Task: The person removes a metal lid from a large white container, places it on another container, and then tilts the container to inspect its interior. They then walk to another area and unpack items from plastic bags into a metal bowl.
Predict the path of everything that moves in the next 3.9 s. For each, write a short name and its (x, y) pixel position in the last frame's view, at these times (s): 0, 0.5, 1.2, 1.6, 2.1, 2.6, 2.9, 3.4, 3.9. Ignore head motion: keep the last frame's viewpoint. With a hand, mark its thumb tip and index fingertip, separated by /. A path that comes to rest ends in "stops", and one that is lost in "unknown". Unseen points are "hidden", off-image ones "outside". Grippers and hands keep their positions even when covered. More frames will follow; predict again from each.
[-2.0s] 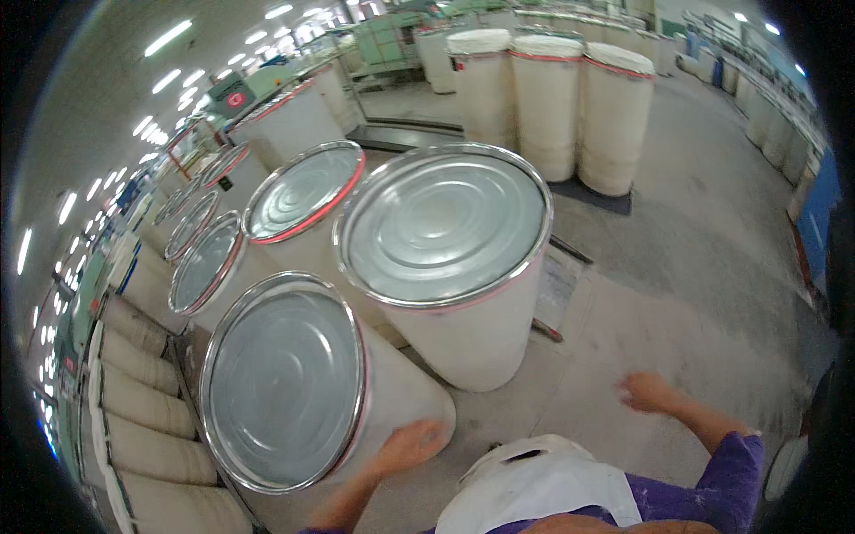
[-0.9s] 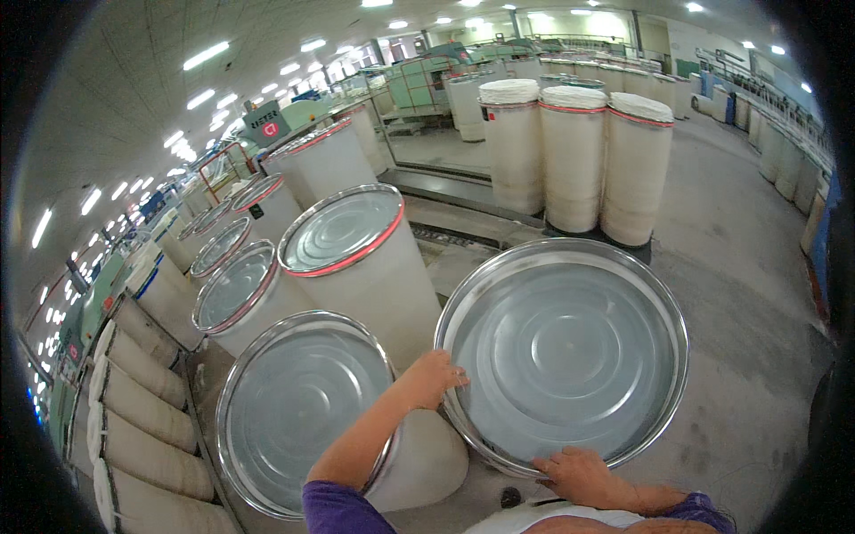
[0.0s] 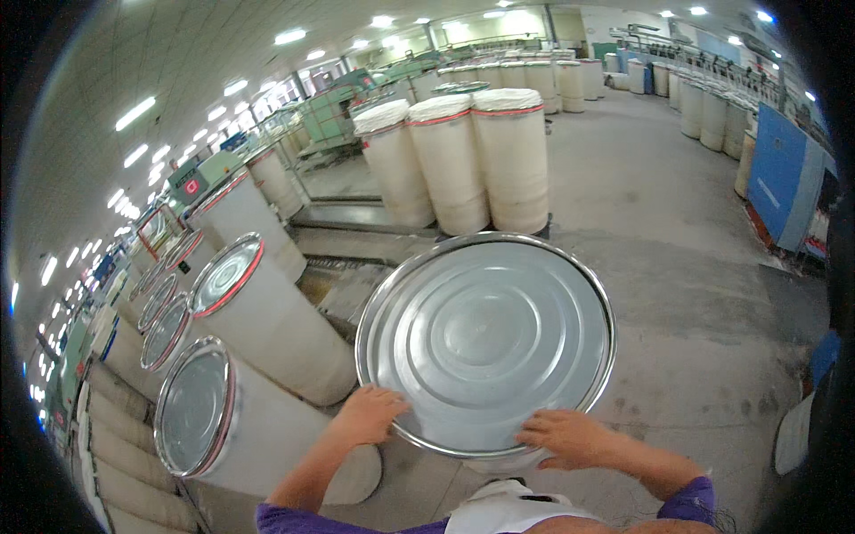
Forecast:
large white can with pink band and metal top: (486, 352) (532, 274) (539, 197) (515, 191) (484, 201) (388, 177) (371, 158) (355, 150) (334, 150)
left hand: (389, 432)/(406, 405) (472, 368)/(477, 356) (553, 257)/(550, 252) (538, 247)/(534, 243) (520, 258)/(520, 256) (416, 202)/(408, 198) (397, 171)/(387, 167) (362, 143)/(352, 137) (330, 151)/(323, 145)
right hand: (542, 459)/(527, 433) (616, 326)/(604, 316) (601, 216)/(591, 214) (578, 197)/(571, 196) (560, 213)/(556, 213) (440, 169)/(432, 162) (419, 147)/(413, 140) (385, 130)/(380, 122) (367, 134)/(363, 126)

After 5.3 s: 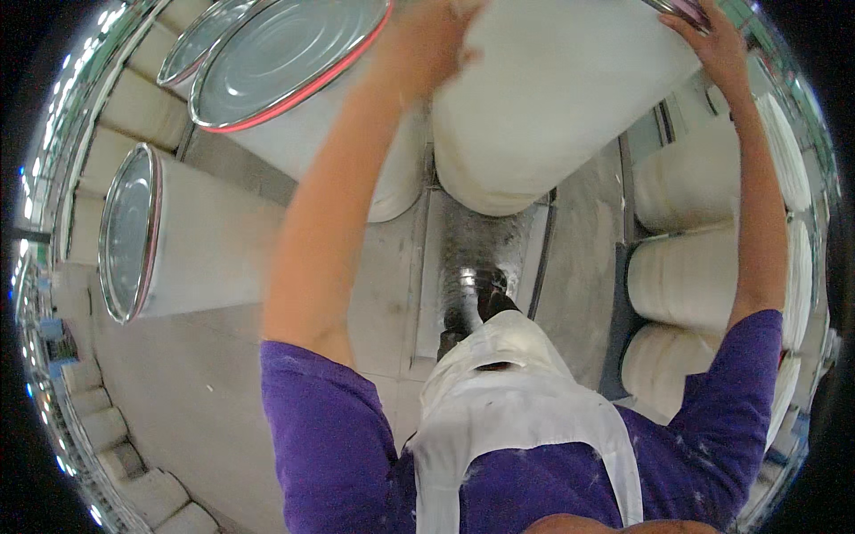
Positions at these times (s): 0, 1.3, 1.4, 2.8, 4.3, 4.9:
large white can with pink band and metal top: (541, 87) (538, 66) (530, 63) (542, 197) (526, 284) (461, 470)
left hand: (471, 49)/(473, 12) (405, 401)/(399, 397) (412, 414)/(407, 412) (392, 438)/(388, 433) (336, 467)/(337, 463) (287, 456)/(292, 438)
right hand: (677, 28)/(692, 7) (700, 16)/(706, 8) (701, 16)/(707, 9) (752, 244)/(776, 208) (676, 451)/(715, 432) outside

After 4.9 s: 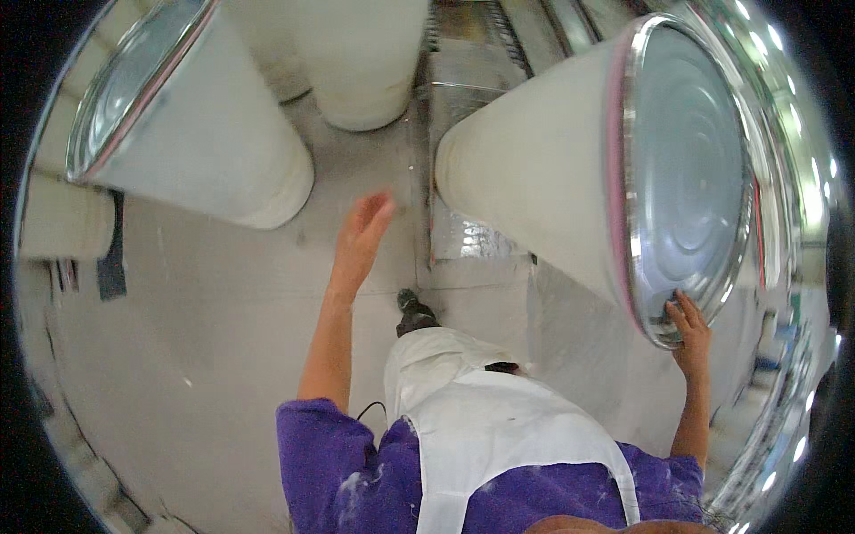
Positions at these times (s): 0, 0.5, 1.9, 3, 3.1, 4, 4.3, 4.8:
large white can with pink band and metal top: (594, 180) (600, 320) (577, 257) (549, 286) (543, 285) (544, 274) stops
left hand: (389, 219)/(386, 199) (635, 304)/(674, 274) (627, 336)/(642, 340) (569, 278)/(572, 280) (547, 231)/(549, 228) (355, 223)/(352, 218) (295, 248)/(292, 248) (355, 180)/(353, 182)
right hand: (675, 331)/(668, 303) (594, 427)/(602, 407) (557, 382)/(569, 380) (545, 390)/(546, 394) (538, 398)/(538, 403) (550, 274)/(550, 271) (519, 271)/(520, 270) (535, 243)/(534, 246)

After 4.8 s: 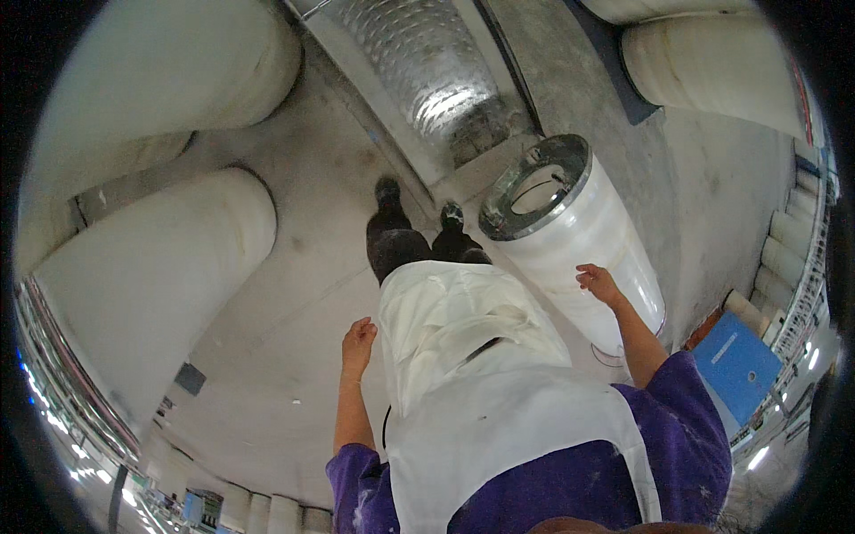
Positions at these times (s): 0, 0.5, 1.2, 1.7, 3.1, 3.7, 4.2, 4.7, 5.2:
large white can with pink band and metal top: (577, 240) (577, 240) (577, 240) (577, 240) (607, 262) (593, 261) (597, 263) (599, 257) (602, 252)
left hand: (373, 328)/(369, 319) (288, 234)/(288, 231) unknown
right hand: (577, 279)/(577, 270) (545, 290)/(542, 283) (532, 313)/(534, 305) (471, 317)/(476, 311) (558, 221)/(584, 238) (557, 239)/(588, 251) (569, 242)/(593, 250) (571, 238)/(600, 245) (574, 230)/(605, 242)

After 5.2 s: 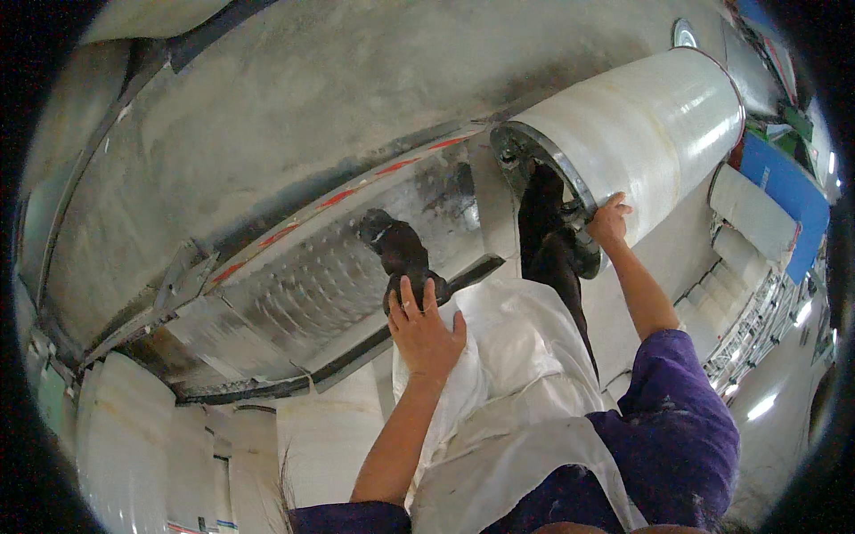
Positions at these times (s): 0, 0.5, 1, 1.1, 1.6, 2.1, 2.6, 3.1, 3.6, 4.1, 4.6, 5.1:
large white can with pink band and metal top: (624, 144) (632, 145) (635, 149) (638, 148) (634, 145) (618, 153) (620, 159) stops
left hand: (454, 314)/(427, 282) (465, 309)/(441, 277) (477, 288)/(457, 255) (471, 281)/(453, 247) (459, 274)/(440, 239) (445, 313)/(423, 283) (455, 336)/(428, 315) (429, 317)/(411, 294) (436, 284)/(422, 260) (433, 289)/(421, 267) (447, 317)/(432, 297) (454, 330)/(438, 312)
right hand: (592, 226)/(627, 195) (593, 247)/(622, 216) (594, 255)/(622, 227) (594, 257)/(621, 230) (595, 258)/(624, 231) (598, 244)/(629, 219) (605, 251)/(635, 223) (617, 239)/(642, 223) (608, 260)/(637, 233) (605, 247)/(636, 228) (612, 229)/(638, 198) (612, 206)/(640, 177)

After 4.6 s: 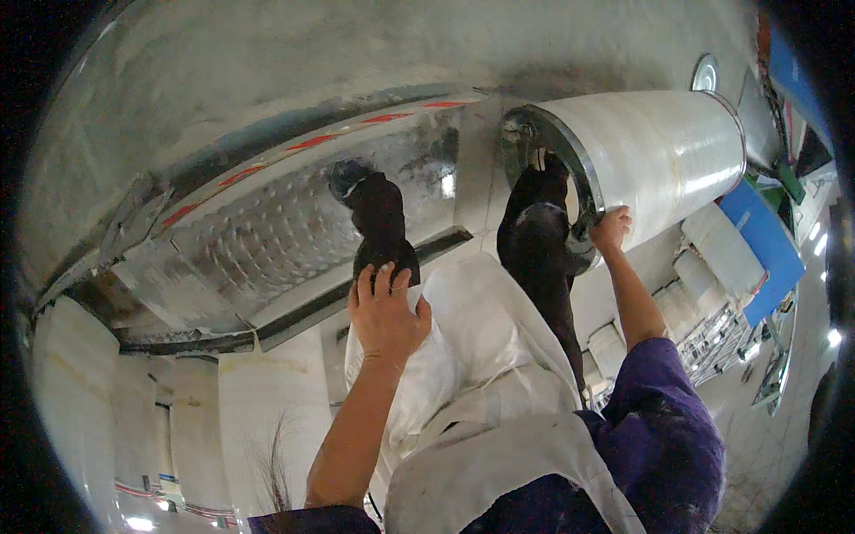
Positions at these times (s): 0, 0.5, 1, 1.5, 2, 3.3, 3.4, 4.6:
large white can with pink band and metal top: (631, 166) (629, 166) (631, 141) (641, 124) (671, 123) (655, 43) stops
left hand: (417, 298)/(403, 273) (421, 312)/(407, 291) (458, 327)/(445, 310) (457, 321)/(445, 306) (437, 308)/(428, 293) (616, 66)/(640, 3) (617, 67)/(641, 4) (622, 97)/(657, 44)
right hand: (594, 232)/(628, 210) (600, 210)/(636, 190) (595, 90)/(602, 81) (621, 107)/(634, 83) (600, 87)/(623, 70) (613, 154)/(605, 144) (618, 141)/(609, 133) (635, 94)/(623, 100)

